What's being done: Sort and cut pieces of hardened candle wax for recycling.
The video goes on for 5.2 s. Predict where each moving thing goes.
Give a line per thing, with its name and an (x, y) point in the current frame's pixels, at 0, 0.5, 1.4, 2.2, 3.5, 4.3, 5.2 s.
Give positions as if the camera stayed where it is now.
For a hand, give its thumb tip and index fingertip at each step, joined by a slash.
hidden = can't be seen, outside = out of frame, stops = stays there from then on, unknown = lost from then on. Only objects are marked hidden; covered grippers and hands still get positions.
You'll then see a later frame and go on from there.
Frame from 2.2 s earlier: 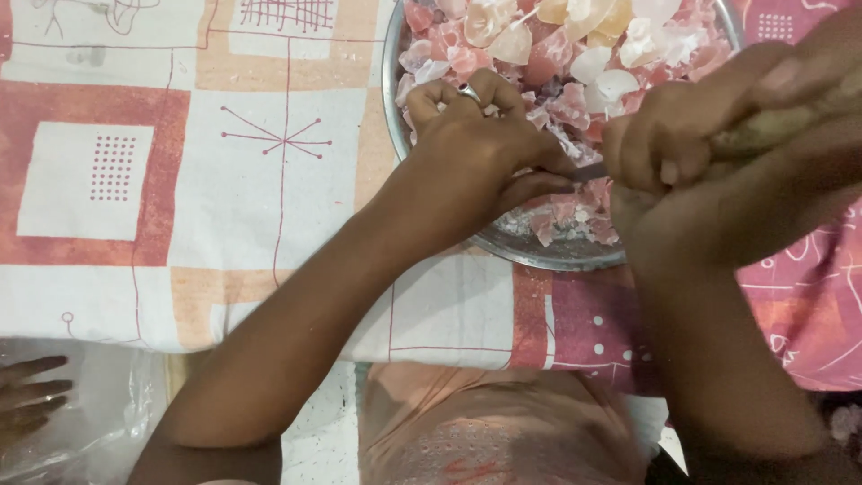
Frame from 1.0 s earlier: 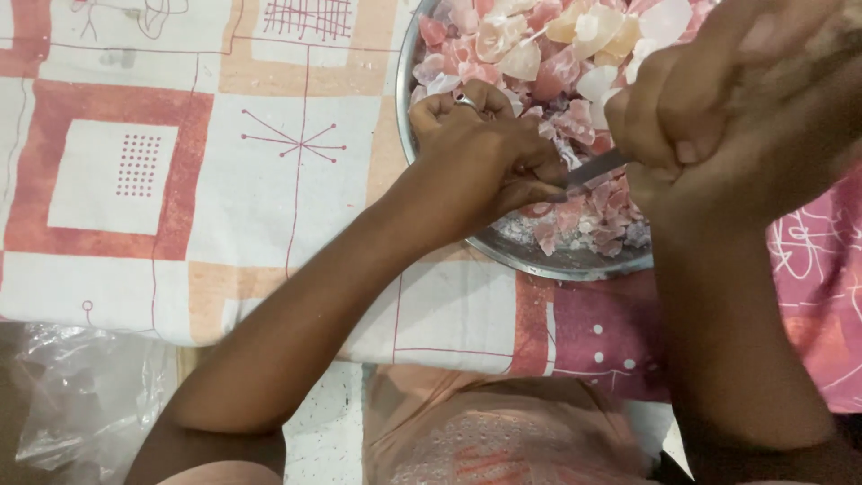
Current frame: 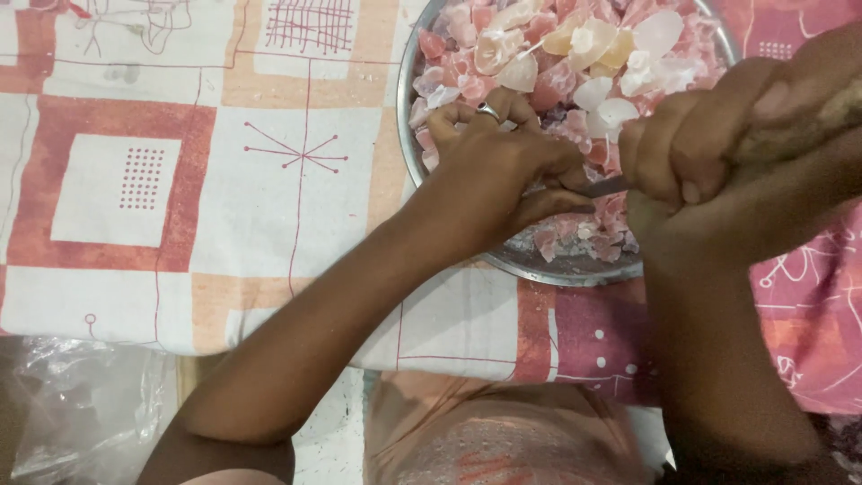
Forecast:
knife with wooden handle: (721, 155) (743, 172) (699, 137) (766, 236) (802, 302) (765, 250) (719, 242)
left hand: (584, 218)/(572, 187) (589, 229)/(575, 197) (575, 212)/(563, 185) (544, 247)/(551, 206) (625, 48)/outside outside outside
right hand: outside/(743, 128) outside/(766, 139) outside/(709, 113) outside/(835, 294) outside outside (828, 269)/(793, 204)

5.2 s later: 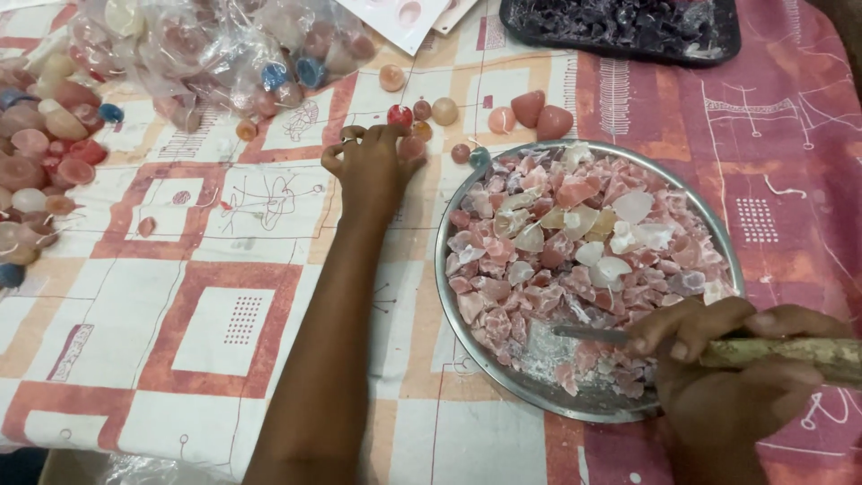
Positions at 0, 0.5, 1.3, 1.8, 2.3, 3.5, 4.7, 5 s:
knife with wooden handle: (700, 350) (702, 348) (702, 350) (705, 356) (728, 346) (721, 359) (704, 336) (704, 340)
light pink round candle: (501, 120) (501, 120) (501, 120) (501, 120) (497, 114) (550, 342) stops
dusky pink round candle: (411, 150) (408, 161) (421, 165) hidden hidden hidden hidden hidden
left hand: (422, 162)/(406, 133) (395, 137)/(393, 130) (440, 169)/(426, 146) (439, 132)/(442, 108) (495, 133)/(487, 103) (531, 342)/(563, 328) (538, 353)/(564, 330) (540, 352)/(564, 329)
right hand: (806, 374)/(760, 313) (818, 369)/(760, 317) (824, 377)/(758, 324) (818, 380)/(762, 328) (819, 367)/(775, 338) outside/(740, 362) (837, 330)/(724, 333) (829, 344)/(714, 342)

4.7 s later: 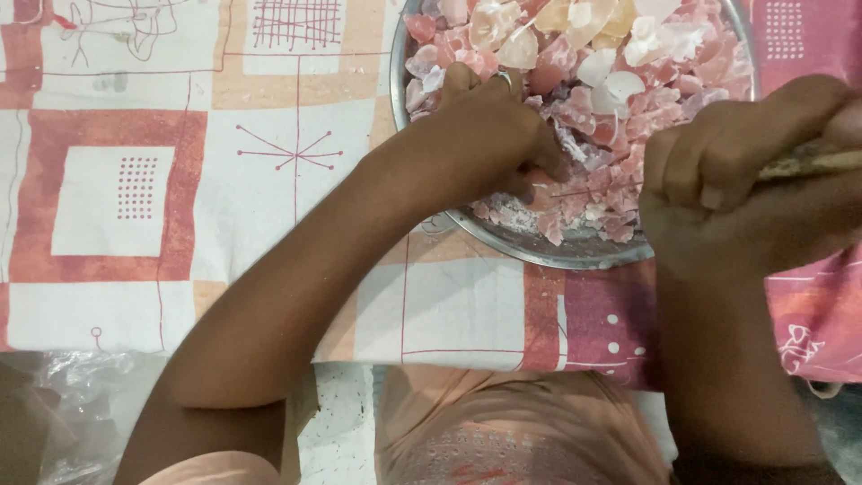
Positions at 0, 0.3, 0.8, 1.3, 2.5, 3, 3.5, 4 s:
knife with wooden handle: (741, 171) (745, 175) (687, 149) (642, 138) (705, 118) (747, 161) (758, 182) (768, 204)
light pink round candle: (541, 189) (542, 190) hidden hidden hidden (545, 205) (548, 204) (552, 203)
left hand: (532, 207)/(563, 178) (534, 205)/(563, 177) (573, 219)/(556, 195) (568, 219)/(533, 199) (587, 201)/(557, 171) (549, 229)/(557, 197) (540, 219)/(545, 163) (538, 171)/(548, 161)
right hand: outside/(771, 165) outside/(757, 177) outside/(713, 112) (702, 122)/(634, 112) outside/(709, 119) outside/(775, 160) outside/(827, 248) outside/(809, 233)

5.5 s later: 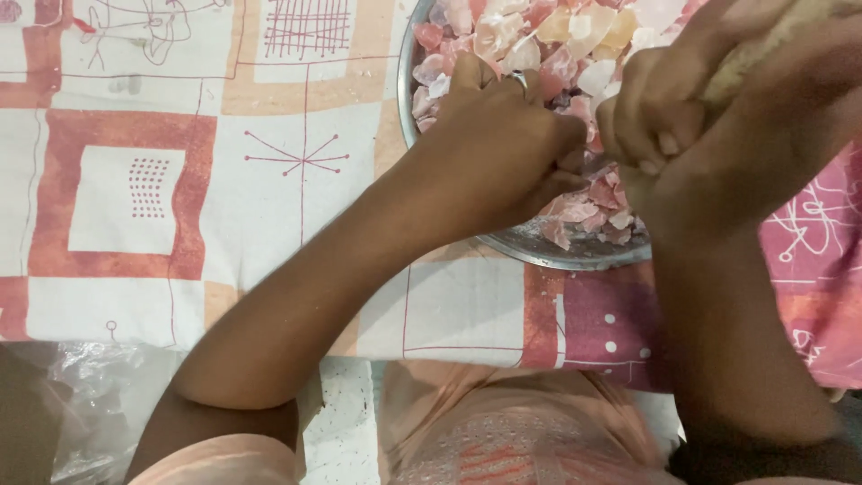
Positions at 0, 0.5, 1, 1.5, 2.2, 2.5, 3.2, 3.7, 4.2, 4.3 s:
knife with wooden handle: (700, 97) (708, 95) (728, 99) (679, 130) (766, 202) (769, 202) (779, 213) (748, 206) (727, 194) (718, 192)
light pink round candle: hidden hidden hidden hidden (570, 216) (553, 214) (557, 209) (550, 201) hidden hidden
left hand: (578, 187)/(555, 176) (573, 188)/(552, 180) (599, 203)/(571, 170) (568, 181)/(556, 182) (531, 230)/(569, 186) (541, 249)/(573, 201) (530, 175)/(538, 162) (524, 172)/(533, 160) (597, 218)/(579, 192) (592, 216)/(570, 191)
right hand: (831, 83)/(699, 86) (851, 65)/(703, 66) outside/(720, 129) outside/(707, 134) outside/(813, 214) outside/(845, 197) outside/(855, 239) (795, 176)/(777, 210) outside/(757, 162) outside/(737, 156)

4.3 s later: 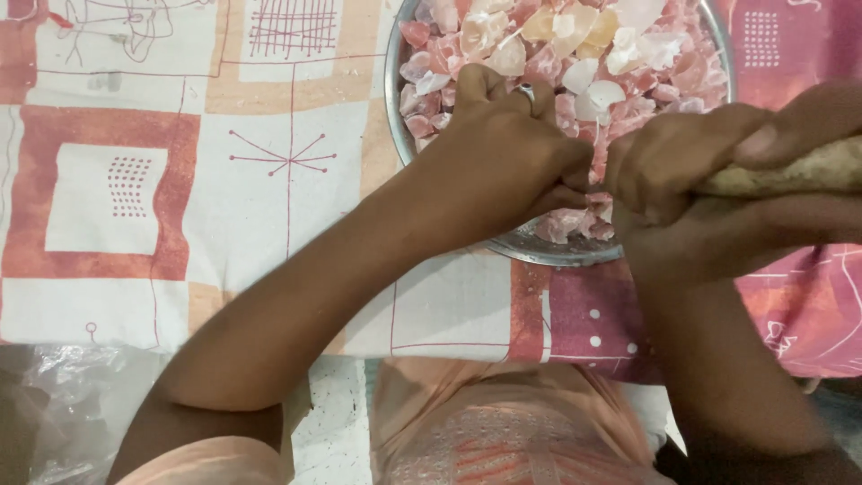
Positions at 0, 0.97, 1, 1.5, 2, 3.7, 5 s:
knife with wooden handle: (714, 181) (691, 145) (697, 144) (740, 212) (742, 182) (756, 183) (748, 193)
left hand: (588, 207)/(565, 182) (577, 206)/(564, 183) (576, 206)/(565, 183) (538, 208)/(565, 185) (531, 215)/(567, 182) (619, 231)/(631, 184) (542, 210)/(596, 151)
right hand: outside/(732, 143) (822, 165)/(703, 111) (826, 168)/(699, 121) outside/(808, 188) outside/(761, 207) outside/(794, 175) (844, 203)/(747, 201)

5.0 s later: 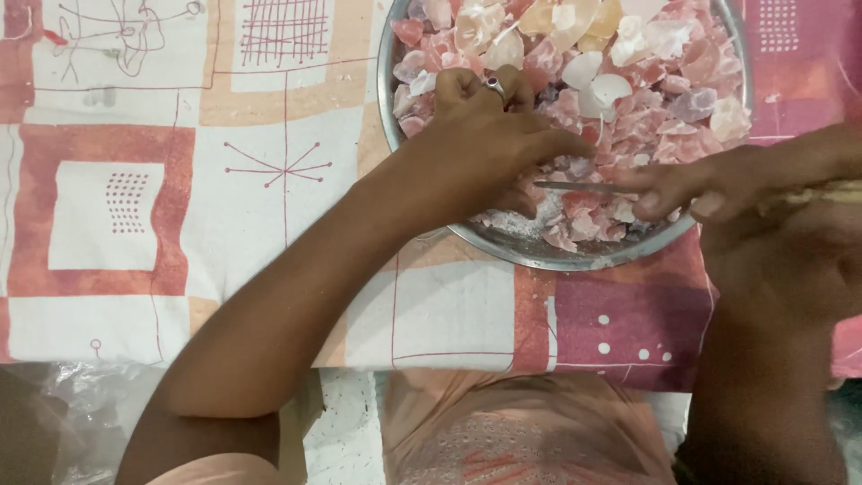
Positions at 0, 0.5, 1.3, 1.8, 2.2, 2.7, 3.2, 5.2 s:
knife with wooden handle: (741, 197) (719, 144) (713, 178) (747, 218) (738, 217) (717, 210) (738, 176) (770, 154)
light pink round candle: (535, 186) (531, 188) (523, 192) (541, 202) (529, 191) (522, 189) (518, 191) hidden
left hand: (535, 213)/(587, 153) (575, 206)/(574, 163) (536, 223)/(556, 179) (540, 234)/(555, 178) (518, 220)/(542, 170) (519, 213)/(535, 171) (512, 213)/(532, 176) (566, 227)/(569, 177)
right hand: (840, 207)/(739, 204) (812, 148)/(687, 152) outside/(727, 158) outside/(757, 232) (835, 195)/(767, 235) (852, 254)/(739, 221) outside/(755, 206) outside/(846, 229)

